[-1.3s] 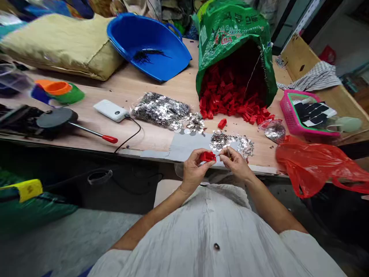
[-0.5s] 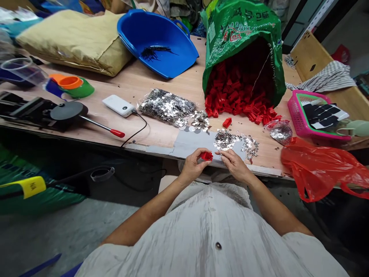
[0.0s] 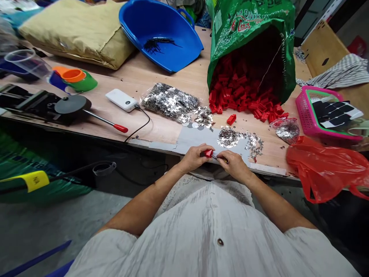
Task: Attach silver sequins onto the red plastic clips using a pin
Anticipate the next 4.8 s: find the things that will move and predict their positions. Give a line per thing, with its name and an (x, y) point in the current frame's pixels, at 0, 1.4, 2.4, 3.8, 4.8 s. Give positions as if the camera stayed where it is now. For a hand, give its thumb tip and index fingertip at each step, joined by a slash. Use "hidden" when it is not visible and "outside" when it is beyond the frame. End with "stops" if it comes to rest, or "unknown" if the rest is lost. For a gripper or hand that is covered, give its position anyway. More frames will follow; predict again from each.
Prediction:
red plastic clip: (209, 153) (211, 158) (211, 167) hidden hidden
left hand: (211, 159)/(215, 152) (209, 152)/(207, 158) (209, 162)/(207, 166) (199, 186)/(200, 184) (177, 150)/(181, 152)
right hand: (219, 159)/(217, 159) (217, 163)/(210, 154) (221, 164)/(213, 163) (239, 161)/(235, 160) (239, 161)/(237, 162)

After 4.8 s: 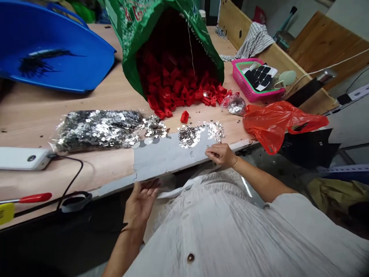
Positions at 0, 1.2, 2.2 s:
left hand: (139, 179)/(146, 178) (126, 179)/(116, 172) (126, 182)/(121, 182)

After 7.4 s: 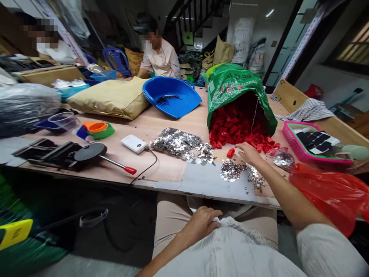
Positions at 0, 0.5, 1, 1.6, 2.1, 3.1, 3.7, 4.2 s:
red plastic clip: (231, 153) (222, 163) (216, 193) (216, 193) (216, 192) (218, 192) (220, 197) (219, 208)
yellow-handled pin tool: hidden hidden hidden hidden hidden hidden (235, 191) (235, 201)
left hand: (221, 226)/(223, 217) (214, 193)/(211, 177) (217, 196)/(212, 187) (218, 195)/(212, 187) (219, 195)/(211, 186) (223, 197)/(221, 185) (224, 203)/(222, 190) (223, 216)/(222, 201)
right hand: (238, 153)/(235, 147) (224, 161)/(222, 163) (241, 179)/(238, 178) (252, 166)/(250, 165) (251, 171)/(250, 171) (226, 191)/(222, 191) (222, 194)/(228, 191) (226, 209)/(228, 203)

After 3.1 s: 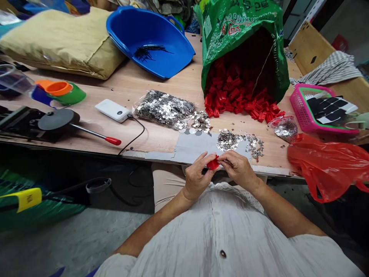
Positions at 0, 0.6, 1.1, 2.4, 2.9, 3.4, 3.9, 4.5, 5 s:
red plastic clip: (213, 163) (214, 168) (212, 177) (213, 167) (225, 165) (221, 160) (219, 159) (212, 159) (206, 158)
yellow-handled pin tool: hidden (231, 162) (230, 171) hidden (240, 160) (235, 164) (231, 161) (227, 158) (218, 163)
left hand: (218, 168)/(216, 156) (218, 173)/(217, 162) (217, 185)/(216, 172) (215, 170)/(211, 160) (227, 164)/(224, 158) (222, 159)/(223, 151) (221, 162)/(221, 149) (217, 166)/(215, 154) (211, 164)/(214, 155)
right hand: (221, 162)/(216, 162) (217, 165)/(223, 162) (221, 179)/(223, 173) (247, 164)/(244, 166) (234, 158)/(233, 159) (232, 165)/(228, 164) (230, 169)/(225, 167) (228, 164)/(223, 159) (219, 163)/(215, 162)

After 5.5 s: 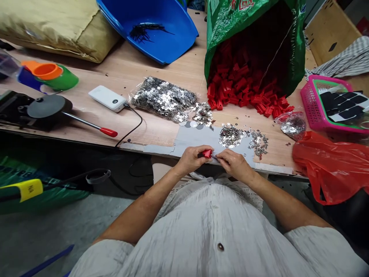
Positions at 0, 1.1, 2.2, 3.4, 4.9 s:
red plastic clip: (206, 154) (209, 162) hidden hidden hidden
left hand: (212, 160)/(215, 151) (206, 154)/(206, 159) (211, 169)/(208, 165) (217, 161)/(217, 155) (222, 173)/(217, 158)
right hand: (220, 159)/(215, 158) (217, 166)/(210, 157) (261, 109)/(263, 108) (257, 146)/(256, 146) (225, 164)/(222, 164)

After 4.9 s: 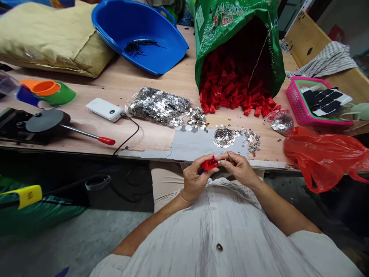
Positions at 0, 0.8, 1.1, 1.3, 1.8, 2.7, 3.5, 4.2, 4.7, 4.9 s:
red plastic clip: (209, 164) (212, 173) (210, 170) (206, 167) (208, 163) (214, 164) (212, 162) (205, 153) stops
yellow-handled pin tool: hidden (225, 165) (227, 167) hidden hidden (230, 157) (230, 157) (222, 152) (217, 157) (216, 158)
left hand: (217, 170)/(211, 156) (218, 180)/(216, 168) (212, 179)/(209, 165) (209, 172)/(206, 161) (212, 167)/(207, 158) (221, 169)/(218, 158) (220, 168)/(215, 155) (211, 159)/(210, 150) stops
right hand: (220, 162)/(217, 163) (219, 173)/(222, 167) (222, 171)/(221, 164) (244, 147)/(243, 147) (244, 144)/(245, 144) (217, 157)/(219, 158) (220, 157)/(221, 157) (222, 155)/(216, 151) (217, 158)/(212, 157) (216, 158)/(212, 157)

